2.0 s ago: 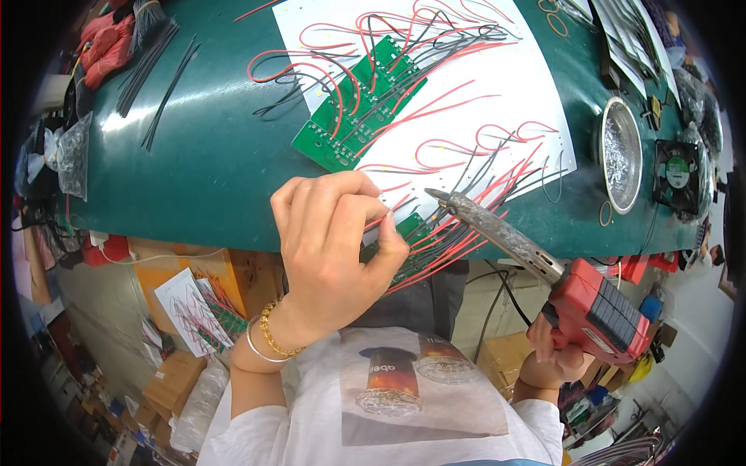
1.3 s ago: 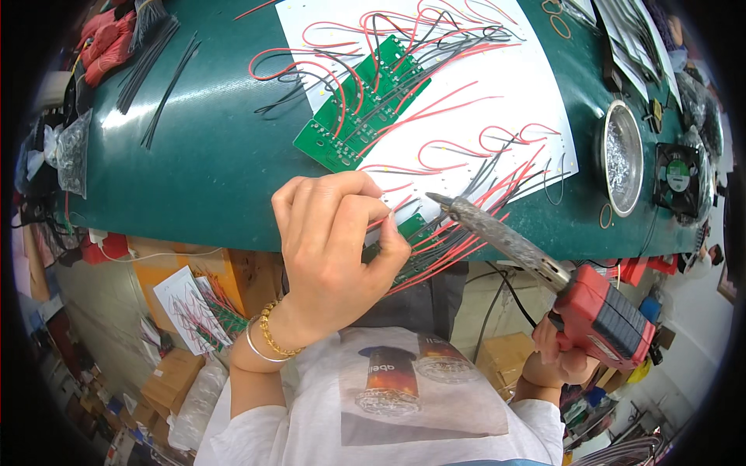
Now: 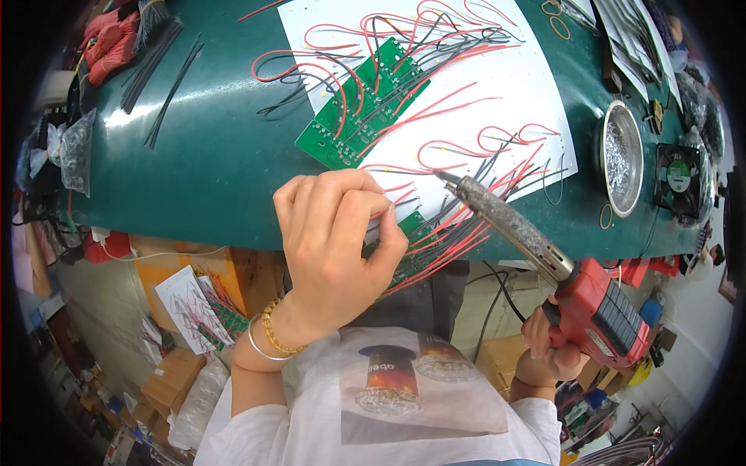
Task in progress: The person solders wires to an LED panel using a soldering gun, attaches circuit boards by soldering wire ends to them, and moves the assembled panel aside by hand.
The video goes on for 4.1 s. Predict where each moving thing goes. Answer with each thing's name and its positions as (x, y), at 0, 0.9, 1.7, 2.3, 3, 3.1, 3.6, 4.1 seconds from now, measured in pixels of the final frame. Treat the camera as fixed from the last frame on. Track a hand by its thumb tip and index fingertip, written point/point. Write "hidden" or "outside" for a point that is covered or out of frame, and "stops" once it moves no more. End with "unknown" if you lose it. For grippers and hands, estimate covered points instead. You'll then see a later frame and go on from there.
red soldering gun: (583, 291) (611, 302) (631, 288) (672, 233) (678, 264) (677, 233) (637, 251) (582, 300)
green circuit board with wires: (402, 247) (401, 249) (369, 261) (489, 297) (482, 243) stops
left hand: (378, 215)/(381, 208) (376, 252)/(397, 227) (367, 250)/(378, 239) (469, 205)/(469, 175) (471, 171)/(471, 163) (466, 171)/(467, 164) (427, 191)/(432, 188) (429, 195)/(433, 190)
right hand: (569, 364)/(551, 285) (587, 364)/(569, 283) (598, 352)/(581, 270) (649, 291)/(624, 199) (646, 320)/(621, 219) (650, 299)/(606, 190) (611, 314)/(583, 236) (580, 359)/(549, 303)

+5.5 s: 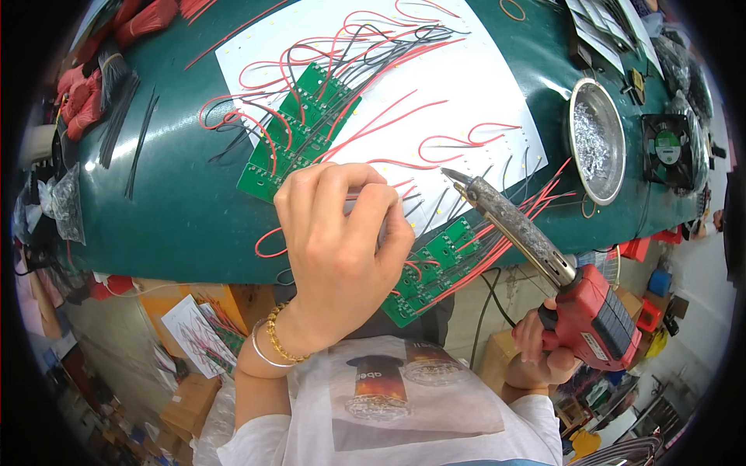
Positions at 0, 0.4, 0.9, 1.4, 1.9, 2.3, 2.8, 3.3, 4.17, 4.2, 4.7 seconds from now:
red soldering gun: (579, 298) (592, 269) (580, 275) (595, 282) (592, 240) (601, 255) (573, 279) (566, 282) (580, 277) (580, 277) (562, 283)
green circuit board with wires: (428, 270) (428, 270) (432, 272) (437, 274) (443, 276) (422, 280) stops
left hand: (385, 209)/(387, 203) (378, 209)/(384, 200) (451, 259)/(461, 239) (438, 250)/(463, 238) (469, 188)/(465, 173) (440, 167)/(440, 160) (435, 177)/(434, 170) (426, 186)/(429, 183) (434, 171)/(432, 167) stops
right hand: (571, 360)/(543, 286) (543, 324)/(525, 282) (540, 346)/(525, 248) (538, 345)/(537, 267) (561, 307)/(535, 223) (565, 329)/(546, 241) (578, 348)/(549, 285) (556, 337)/(543, 285) (581, 333)/(549, 274) (579, 333)/(548, 275) (542, 337)/(543, 283)

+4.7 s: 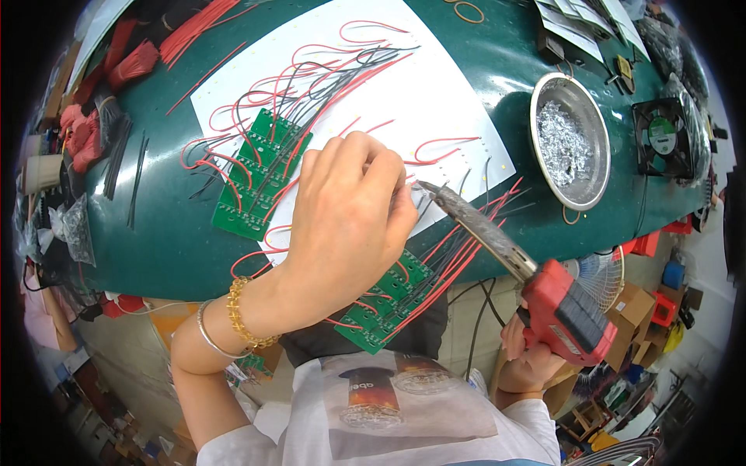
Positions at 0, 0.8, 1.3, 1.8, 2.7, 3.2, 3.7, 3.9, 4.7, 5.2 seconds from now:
red soldering gun: (548, 295) (593, 296) (615, 293) (583, 237) (573, 284) (566, 287) (559, 280) (563, 278) (582, 273) (561, 270)
green circuit board with wires: (382, 299) hidden hidden (395, 274) (380, 304) stops
left hand: (395, 190)/(390, 186) (408, 262)/(418, 252) (425, 257)/(429, 243) (435, 257)/(434, 242) (426, 182)/(419, 182) (426, 181)/(422, 185) (424, 179)/(420, 183) (424, 180)/(420, 184) (436, 167)/(430, 164) (436, 164)/(429, 170)
right hand: (524, 353)/(530, 296) (574, 361)/(549, 289) (583, 362)/(558, 275) (569, 333)/(508, 232) (580, 349)/(544, 284) (522, 337)/(543, 288) (543, 342)/(545, 286) unknown

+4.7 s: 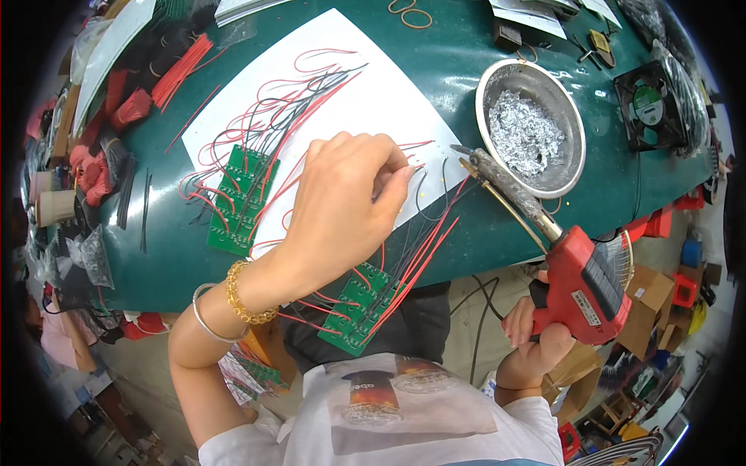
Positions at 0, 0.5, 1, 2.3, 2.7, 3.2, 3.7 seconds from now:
red soldering gun: (569, 263) (547, 263) (546, 262) (607, 301) (630, 310) (556, 298) (603, 288)
white LED panel: (326, 139) (326, 139) (326, 139) (351, 131) (324, 128) (190, 382) (221, 367)
green circuit board with wires: (360, 308) (360, 308) (360, 308) (360, 308) (388, 294) (255, 384) (265, 369)
green circuit board with wires: (242, 199) (242, 199) (242, 199) (242, 199) (279, 205) (215, 423) (237, 387)
left hand: (398, 173)/(392, 172) (400, 171)/(392, 177) (402, 169)/(393, 176) (278, 86)/(262, 58) (214, 52)/(215, 56) (167, 411)/(164, 403) (162, 366)/(157, 366)
right hand: (564, 336)/(543, 265) (544, 335)/(537, 271) (531, 330)/(533, 270) (582, 350)/(574, 288) (600, 352)/(596, 296) (600, 302)/(551, 311) (567, 302)/(566, 241)

